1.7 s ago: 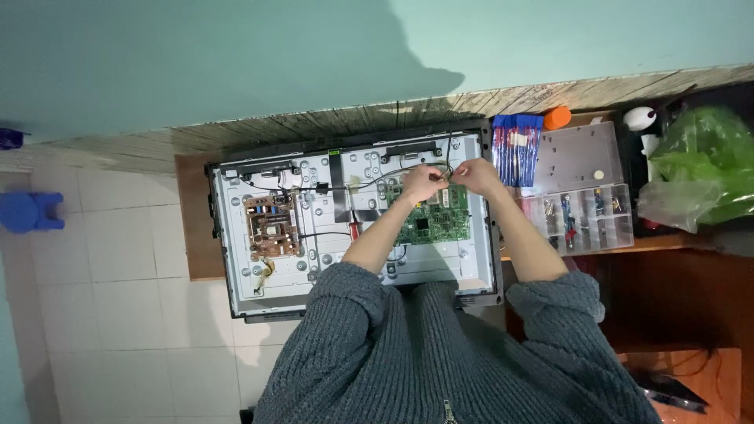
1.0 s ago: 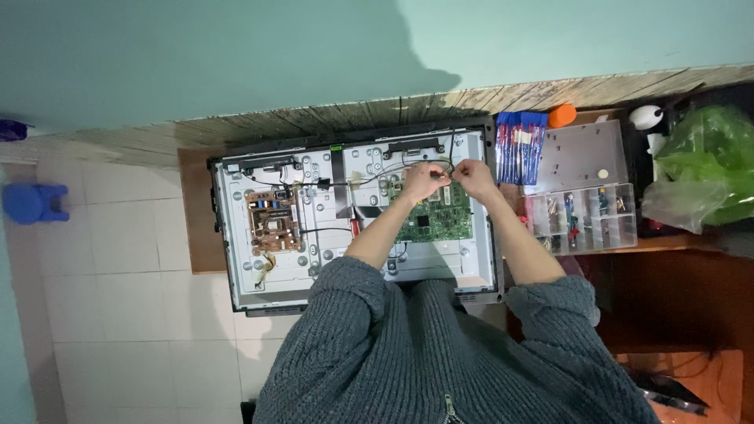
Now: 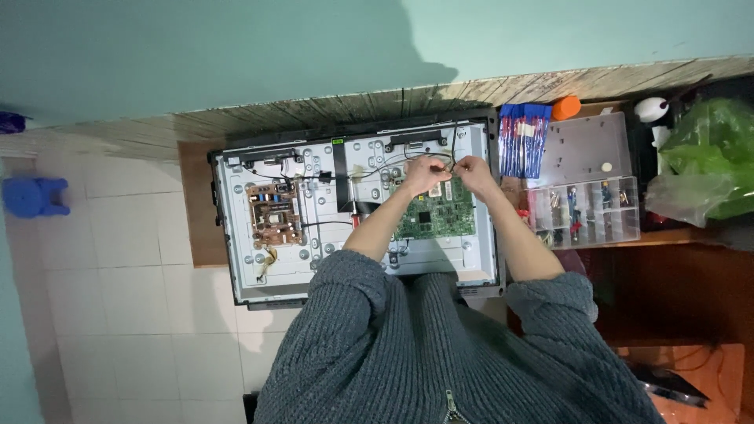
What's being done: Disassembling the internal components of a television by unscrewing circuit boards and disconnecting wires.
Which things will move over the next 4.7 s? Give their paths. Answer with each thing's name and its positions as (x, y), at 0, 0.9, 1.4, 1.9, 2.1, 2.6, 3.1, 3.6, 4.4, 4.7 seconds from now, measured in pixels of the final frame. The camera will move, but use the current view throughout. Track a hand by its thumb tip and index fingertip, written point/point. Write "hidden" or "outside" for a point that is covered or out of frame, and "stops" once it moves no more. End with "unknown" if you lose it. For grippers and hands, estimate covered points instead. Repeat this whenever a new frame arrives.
red-handled screwdriver: (356, 219) (356, 219) (356, 219) (356, 219) (356, 219) (356, 219) (356, 219) (356, 219) (339, 212) (336, 214)
left hand: (455, 179)/(447, 169) (454, 164)/(451, 161) (451, 155)/(452, 151) (439, 150)/(442, 148) (443, 151)/(445, 148) (452, 159)/(450, 157) (446, 156)/(448, 160) (405, 169)/(404, 160) (352, 212)/(340, 202) (344, 212)/(335, 204)
right hand: (457, 166)/(454, 167) (468, 160)/(464, 161) (472, 162)/(466, 162) (468, 154)/(460, 158) (467, 151)/(458, 157) (467, 154)/(459, 158) (467, 160)/(462, 163) (470, 162)/(467, 161) (476, 173)/(477, 170) (477, 173)/(480, 174)

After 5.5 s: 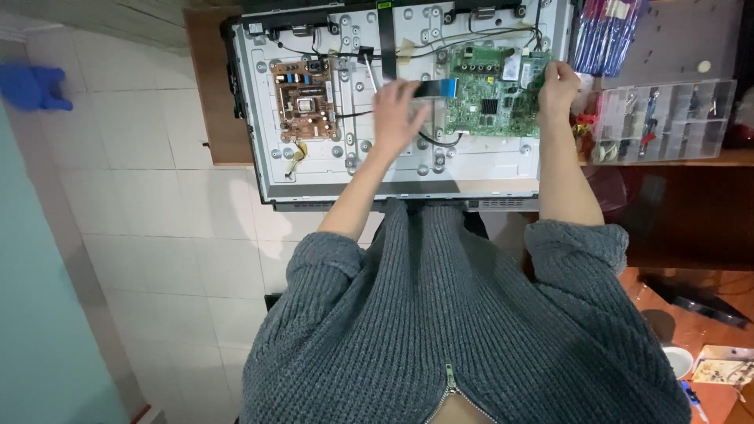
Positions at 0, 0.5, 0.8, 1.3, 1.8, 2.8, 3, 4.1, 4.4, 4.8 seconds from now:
green circuit board: (497, 93) (496, 87) (496, 82) (497, 76) (499, 76) (405, 71) stops
black ribbon cable with blue end: (390, 71) (390, 81) (390, 82) (387, 79) (385, 71) (389, 85) (386, 88) (373, 84) (373, 79) (369, 73)
left hand: (429, 100)/(421, 81) (451, 96)/(455, 74) (453, 87)/(443, 73) (457, 84)/(448, 78) (455, 72)/(451, 73) (388, 47)/(377, 28) (388, 44)/(373, 29) (379, 26)/(373, 17) (374, 18)/(369, 9) (374, 18)/(369, 9)
right hand: (553, 65)/(543, 65) (554, 54)/(543, 55) (555, 47)/(544, 47) (557, 40)/(545, 41) (558, 40)/(548, 40) (438, 31)/(447, 13) (393, 8)/outside (358, 4)/(370, 6) outside/(369, 2) outside

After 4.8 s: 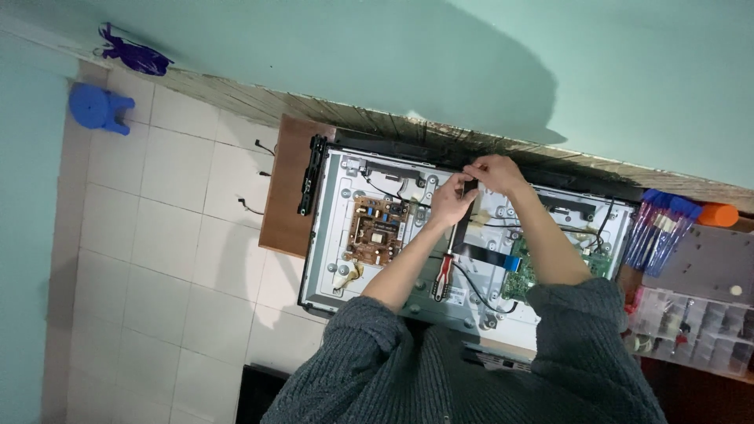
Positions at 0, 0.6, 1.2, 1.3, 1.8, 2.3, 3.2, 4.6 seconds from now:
left hand: (475, 190)/(470, 179) (475, 189)/(471, 179) (470, 187)/(471, 178) (469, 186)/(470, 176) (473, 186)/(473, 178) (470, 191)/(471, 181) (465, 179)/(468, 171) (461, 184)/(469, 170)
right hand: (467, 168)/(471, 171) (463, 164)/(475, 177) (470, 168)/(471, 169) (470, 168)/(471, 169) (472, 168)/(475, 167) (479, 175)/(479, 170) (474, 181)/(473, 170) (477, 184)/(477, 173)

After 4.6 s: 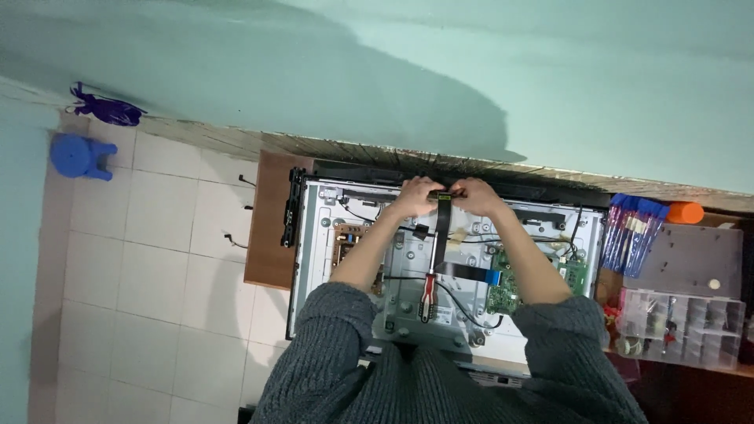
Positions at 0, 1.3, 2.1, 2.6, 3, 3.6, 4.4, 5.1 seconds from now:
left hand: (436, 204)/(443, 189) (435, 190)/(442, 187) stops

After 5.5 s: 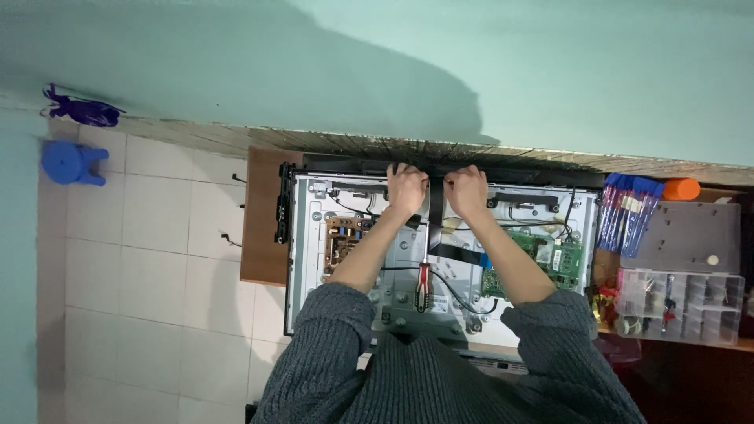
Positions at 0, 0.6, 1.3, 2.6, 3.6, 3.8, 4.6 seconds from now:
red-handled screwdriver: (423, 279) (423, 279) (423, 279) (419, 291) (422, 297) (421, 297) (377, 311)
left hand: (426, 181)/(426, 182) (429, 181)/(427, 177) (429, 181)/(429, 178) (416, 282)/(416, 266) (407, 315)/(417, 294) (413, 317)/(419, 298) (389, 321)/(394, 313)
right hand: (445, 183)/(446, 183) (445, 183)/(448, 179) (446, 183)/(447, 179) (418, 274)/(425, 255) (418, 316)/(418, 288) (415, 314)/(413, 284) (375, 319)/(391, 295)

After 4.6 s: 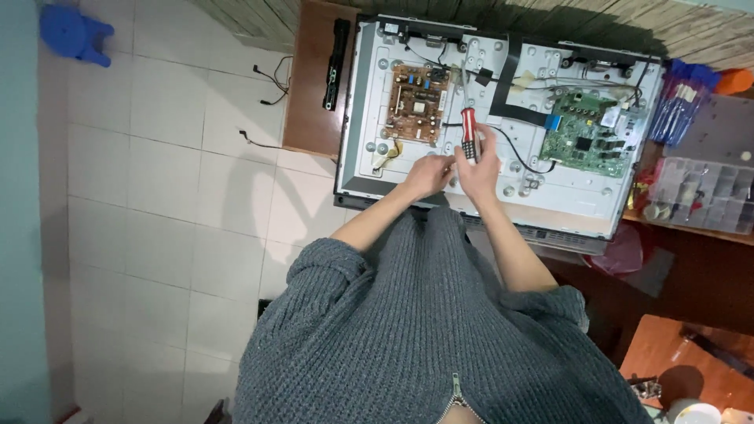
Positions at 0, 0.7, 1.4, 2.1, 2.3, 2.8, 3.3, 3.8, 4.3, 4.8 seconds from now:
red-handled screwdriver: (469, 126) (462, 134) (472, 153) (497, 167) (518, 165) (538, 169) (510, 169) (506, 163) (513, 162) (516, 159)
left hand: (452, 172)/(456, 166) (430, 147)/(435, 133) (442, 80)/(443, 80) (441, 74)/(443, 70) (482, 131)/(485, 131) (480, 119)/(485, 117) (444, 78)/(441, 66) (445, 74)/(439, 72) (444, 73)/(435, 75) (467, 73)/(464, 78)
right hand: (456, 147)/(477, 120) (454, 136)/(469, 123) (471, 158)/(481, 147) (502, 172)/(512, 163) (523, 165)/(537, 158) (546, 172)/(560, 165) (521, 172)/(527, 164) (516, 168)/(522, 159) (524, 166)/(532, 156) (528, 165)/(534, 155)

